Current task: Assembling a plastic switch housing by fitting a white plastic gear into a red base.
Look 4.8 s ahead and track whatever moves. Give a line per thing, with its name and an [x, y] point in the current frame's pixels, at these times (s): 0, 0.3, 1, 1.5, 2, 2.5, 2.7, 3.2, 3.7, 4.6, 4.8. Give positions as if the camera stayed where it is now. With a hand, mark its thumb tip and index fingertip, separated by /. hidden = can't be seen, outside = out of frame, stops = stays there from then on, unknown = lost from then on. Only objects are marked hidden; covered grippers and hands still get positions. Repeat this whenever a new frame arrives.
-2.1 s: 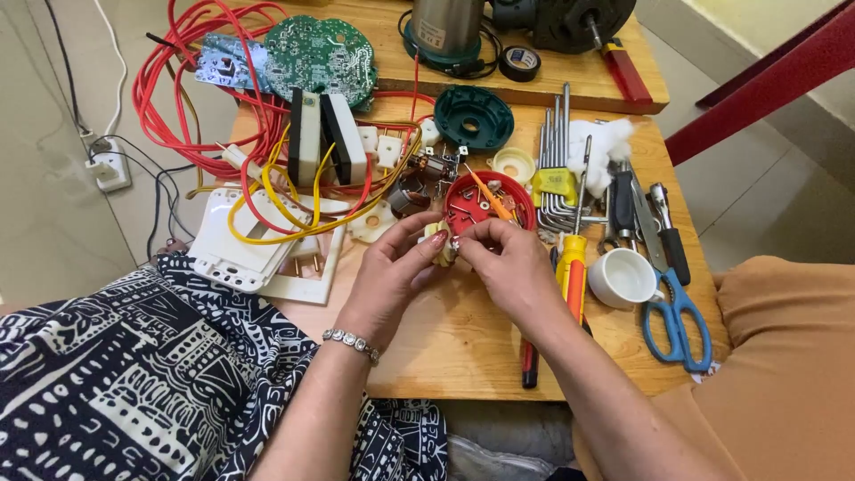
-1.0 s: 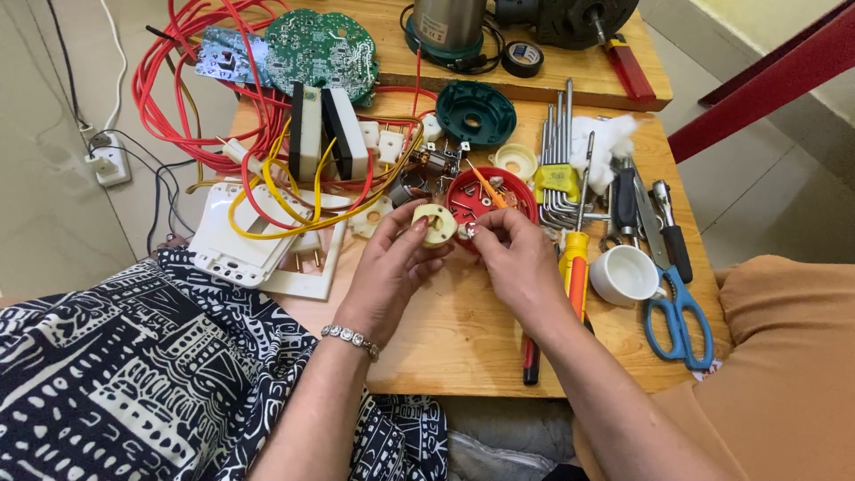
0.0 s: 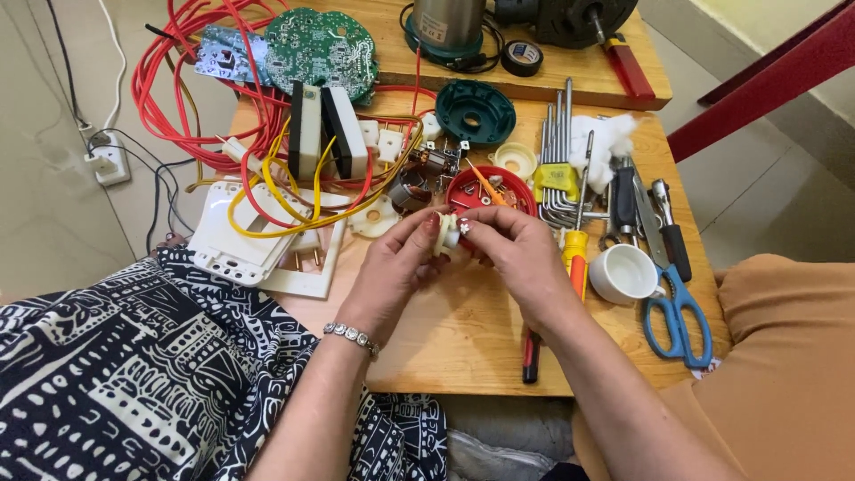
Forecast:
round cream and white plastic gear part: [446, 232] [451, 239] [436, 227] [447, 228] [459, 238] [439, 222] [438, 220] [438, 217] [441, 219] [445, 223] [450, 230]
left hand: [436, 224]/[441, 212] [451, 234]/[445, 209] [437, 222]/[428, 200] [452, 241]/[437, 204] [458, 252]/[447, 215] [436, 222]/[430, 201] [433, 218]/[428, 201] [442, 226]/[430, 197] [437, 222]/[431, 200] [434, 219]/[435, 200] [441, 225]/[440, 205]
right hand: [462, 229]/[457, 219] [464, 233]/[462, 223] [460, 247]/[457, 242] [464, 228]/[464, 222] [473, 227]/[469, 226] [457, 245]/[456, 242] [457, 248]/[457, 245] [447, 245]/[448, 241] [447, 243]/[446, 239] [462, 226]/[454, 212] [470, 224]/[463, 213]

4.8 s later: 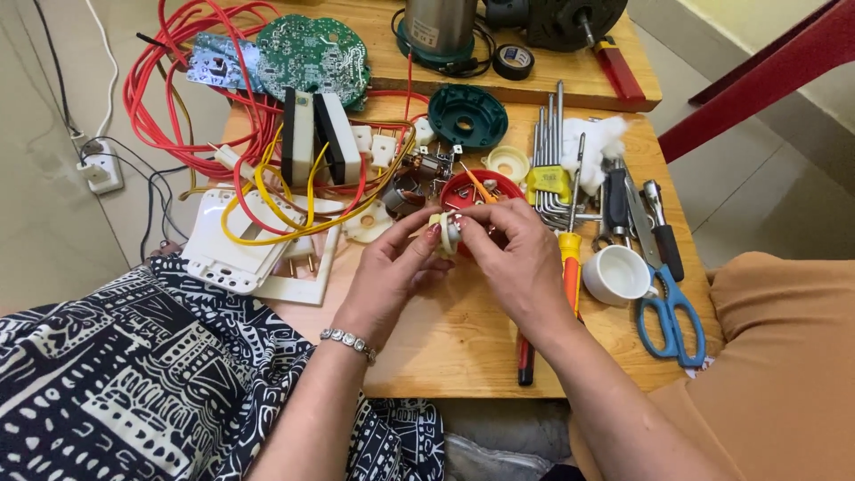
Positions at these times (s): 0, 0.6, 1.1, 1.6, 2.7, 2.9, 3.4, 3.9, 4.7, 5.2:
round cream and white plastic gear part: [445, 232] [428, 222] [433, 223] [433, 222] [435, 223] [429, 221] [434, 221] [449, 231] [457, 237] [450, 237]
left hand: [436, 227]/[435, 208] [413, 215]/[417, 200] [419, 218]/[422, 202] [418, 216]/[421, 202] [418, 216]/[423, 200] [416, 216]/[418, 200] [425, 218]/[424, 200] [443, 234]/[437, 207] [448, 240]/[446, 215] [433, 227]/[440, 214]
right hand: [465, 226]/[458, 215] [454, 242]/[447, 230] [460, 244]/[451, 228] [452, 242]/[453, 227] [453, 238]/[457, 225] [450, 239]/[451, 225] [451, 240]/[443, 225] [465, 229]/[462, 215] [475, 231]/[473, 221] [474, 235]/[470, 227]

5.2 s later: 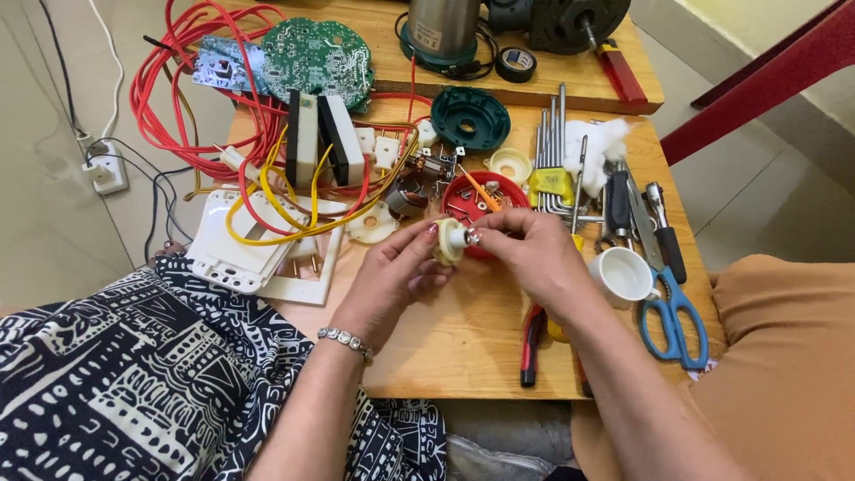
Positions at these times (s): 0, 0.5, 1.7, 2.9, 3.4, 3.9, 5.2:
round cream and white plastic gear part: [450, 240] [438, 230] [472, 266] [441, 241] [444, 245] [459, 244] [457, 251]
left hand: [434, 231]/[440, 217] [431, 230]/[426, 212] [466, 271]/[464, 245] [427, 241]/[426, 226] [434, 241]/[434, 233] [455, 250]/[453, 226] [440, 242]/[446, 226]
right hand: [475, 239]/[470, 231] [467, 249]/[465, 238] [493, 264]/[489, 259] [459, 250]/[458, 244] [466, 248]/[458, 237] [478, 245]/[473, 235] [475, 249]/[468, 237]

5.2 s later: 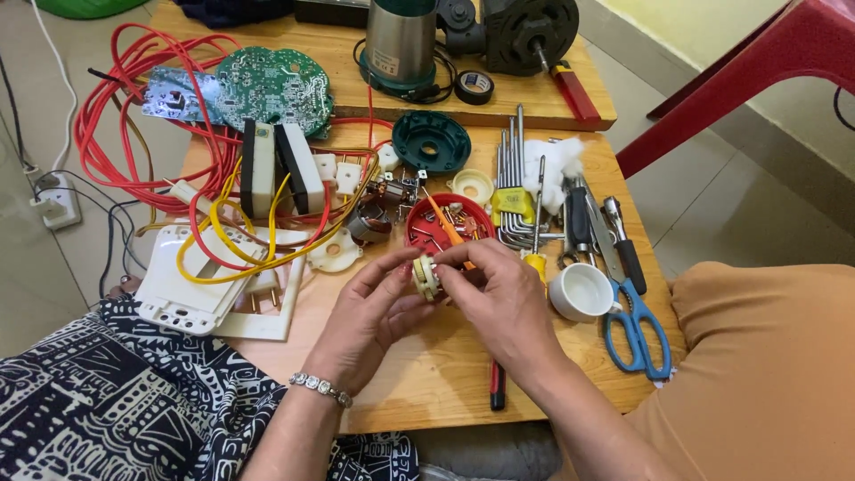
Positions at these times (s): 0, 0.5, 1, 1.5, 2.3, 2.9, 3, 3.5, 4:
left hand: [409, 268]/[416, 250] [421, 276]/[423, 253] [414, 270]/[423, 255] [430, 289]/[421, 251] [426, 283]/[422, 254] [422, 275]/[423, 252] [424, 279]/[422, 251] [406, 260]/[408, 248] [395, 255]/[403, 242]
right hand: [444, 275]/[437, 263] [440, 276]/[433, 264] [437, 277]/[430, 269] [441, 275]/[437, 267] [438, 276]/[439, 271] [440, 275]/[437, 263] [444, 276]/[440, 263] [432, 278]/[427, 269] [427, 277]/[421, 270]

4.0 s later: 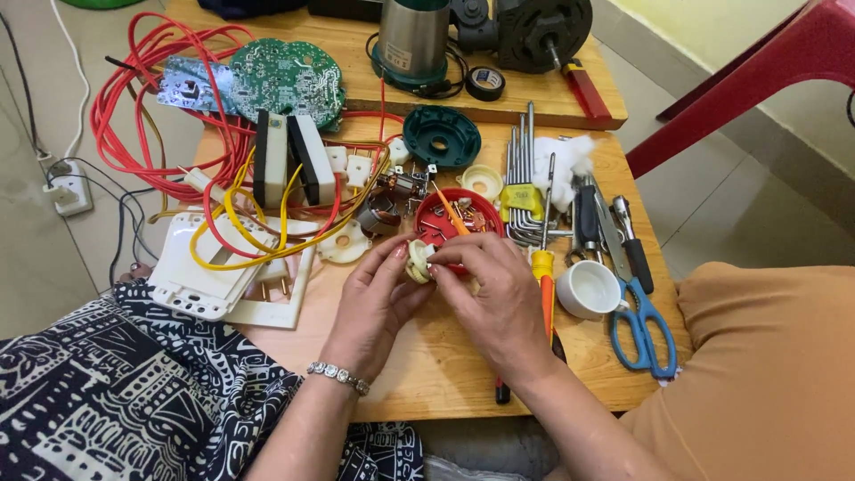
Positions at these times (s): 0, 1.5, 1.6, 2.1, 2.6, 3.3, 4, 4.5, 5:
round cream and white plastic gear part: [419, 261] [420, 255] [423, 255] [440, 265] [440, 262] [432, 263] [446, 270] [427, 263] [429, 266]
left hand: [403, 247]/[411, 234] [404, 244]/[410, 231] [409, 245]/[411, 231] [445, 279]/[436, 243] [444, 278]/[432, 238] [432, 263]/[427, 240] [444, 279]/[438, 245] [416, 250]/[424, 242] [418, 249]/[428, 244]
right hand: [435, 269]/[429, 262] [441, 268]/[438, 262] [440, 268]/[436, 262] [455, 260]/[454, 252] [454, 261]/[451, 252] [447, 262]/[444, 257] [458, 259]/[460, 257] [441, 267]/[435, 259] [441, 266]/[436, 261]

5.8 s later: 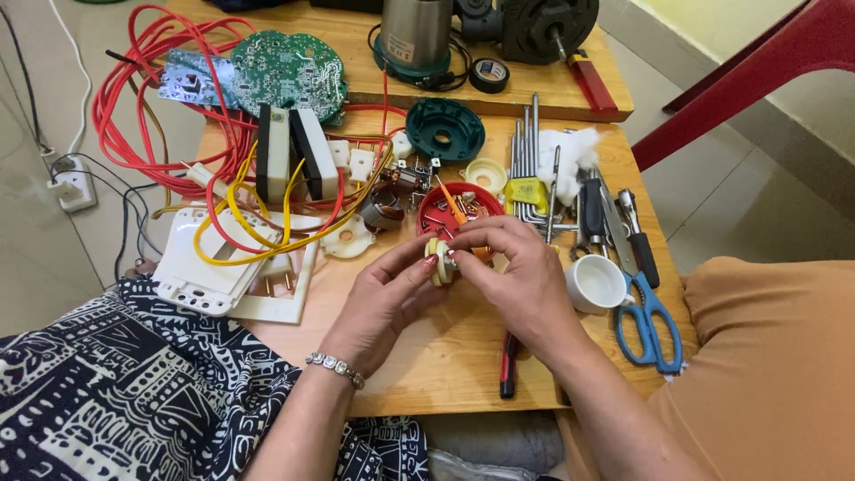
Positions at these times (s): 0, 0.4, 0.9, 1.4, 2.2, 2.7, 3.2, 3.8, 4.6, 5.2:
round cream and white plastic gear part: [440, 261] [437, 263] [449, 264] [440, 266] [427, 258] [425, 250] [428, 254] [433, 253] [434, 259] [425, 252]
left hand: [436, 262]/[433, 235] [426, 254]/[429, 234] [450, 274]/[441, 240] [422, 255]/[435, 248] [405, 243]/[423, 248] [402, 240]/[418, 244] [416, 245]/[419, 240] [429, 254]/[426, 232] [414, 243]/[435, 253] [404, 238]/[424, 246]

